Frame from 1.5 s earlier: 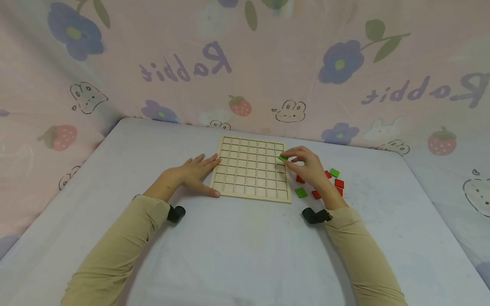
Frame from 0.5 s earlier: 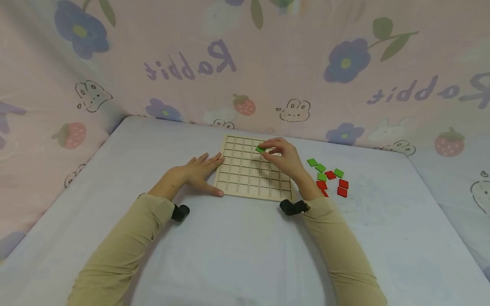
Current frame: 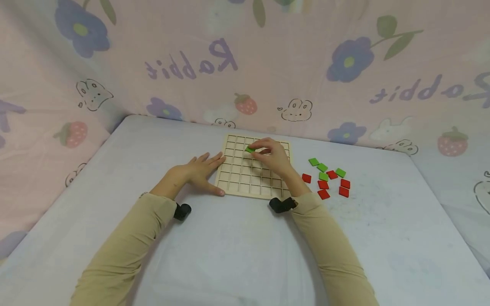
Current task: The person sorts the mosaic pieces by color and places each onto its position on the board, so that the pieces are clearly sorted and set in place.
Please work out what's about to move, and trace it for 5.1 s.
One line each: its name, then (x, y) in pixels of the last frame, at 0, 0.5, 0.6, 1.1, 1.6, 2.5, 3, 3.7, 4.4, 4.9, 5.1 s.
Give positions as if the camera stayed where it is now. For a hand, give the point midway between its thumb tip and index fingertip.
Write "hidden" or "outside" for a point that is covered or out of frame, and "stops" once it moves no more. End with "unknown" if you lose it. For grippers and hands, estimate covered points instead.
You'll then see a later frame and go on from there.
green square mosaic tile: (250, 150) (240, 151) (238, 150) (232, 153) stops
right hand: (252, 150) (241, 150) (240, 150) (234, 153) (233, 152) (232, 152) (233, 151) (237, 150) (257, 151) (271, 151) (276, 152)

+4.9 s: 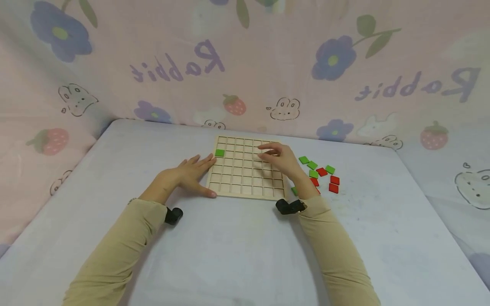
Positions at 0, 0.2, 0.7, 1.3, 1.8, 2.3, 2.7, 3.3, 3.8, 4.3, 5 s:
green square mosaic tile: (304, 160) (304, 160) (304, 160) (304, 160) (304, 160) (304, 160) (303, 159) (303, 160) (303, 160) (302, 156) (298, 151)
right hand: (261, 151) (265, 151) (279, 153) (296, 152) (304, 155) (306, 157) (305, 157) (306, 159) (307, 158) (306, 155) (302, 150)

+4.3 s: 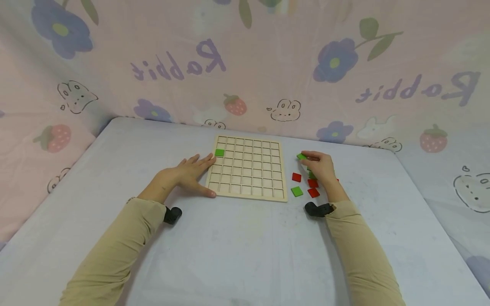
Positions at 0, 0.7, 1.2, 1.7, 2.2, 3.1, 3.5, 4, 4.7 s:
green square mosaic tile: (302, 157) (298, 152) (292, 149) (285, 148) (277, 148) (263, 148) (256, 148) (248, 148) (239, 150)
right hand: (306, 156) (302, 151) (295, 149) (289, 148) (280, 147) (265, 148) (258, 148) (251, 148) (241, 149)

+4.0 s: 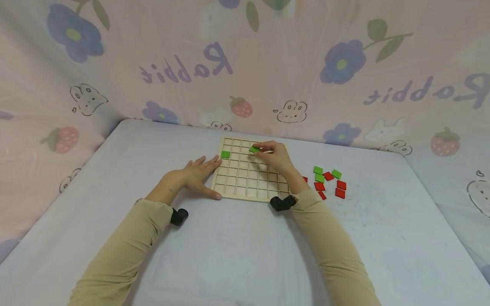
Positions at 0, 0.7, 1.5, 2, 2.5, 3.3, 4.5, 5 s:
green square mosaic tile: (254, 150) (245, 152) (238, 156) stops
right hand: (257, 150) (247, 151) (240, 156) (239, 155) (240, 155) (247, 152) (270, 154) (280, 155)

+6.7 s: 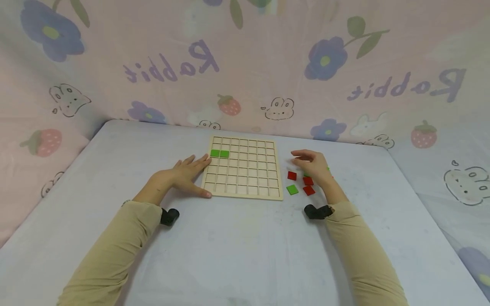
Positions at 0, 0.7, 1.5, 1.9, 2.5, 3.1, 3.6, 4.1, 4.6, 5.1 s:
green square mosaic tile: (306, 165) (306, 165) (307, 165) (306, 166) (302, 166) (298, 161) (293, 157) (288, 154) (280, 150) (270, 148)
right hand: (296, 156) (304, 159) (308, 163) (308, 164) (304, 165) (300, 161) (295, 156) (290, 154) (281, 150) (272, 148)

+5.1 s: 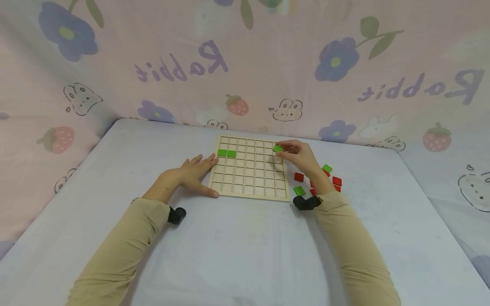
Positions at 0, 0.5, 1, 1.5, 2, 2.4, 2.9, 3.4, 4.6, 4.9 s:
green square mosaic tile: (278, 149) (268, 147) (259, 147) (250, 150) (245, 152) (243, 154) stops
right hand: (279, 149) (270, 148) (260, 148) (251, 149) (246, 152) (245, 154) (245, 154) (244, 154) (259, 152) (265, 152)

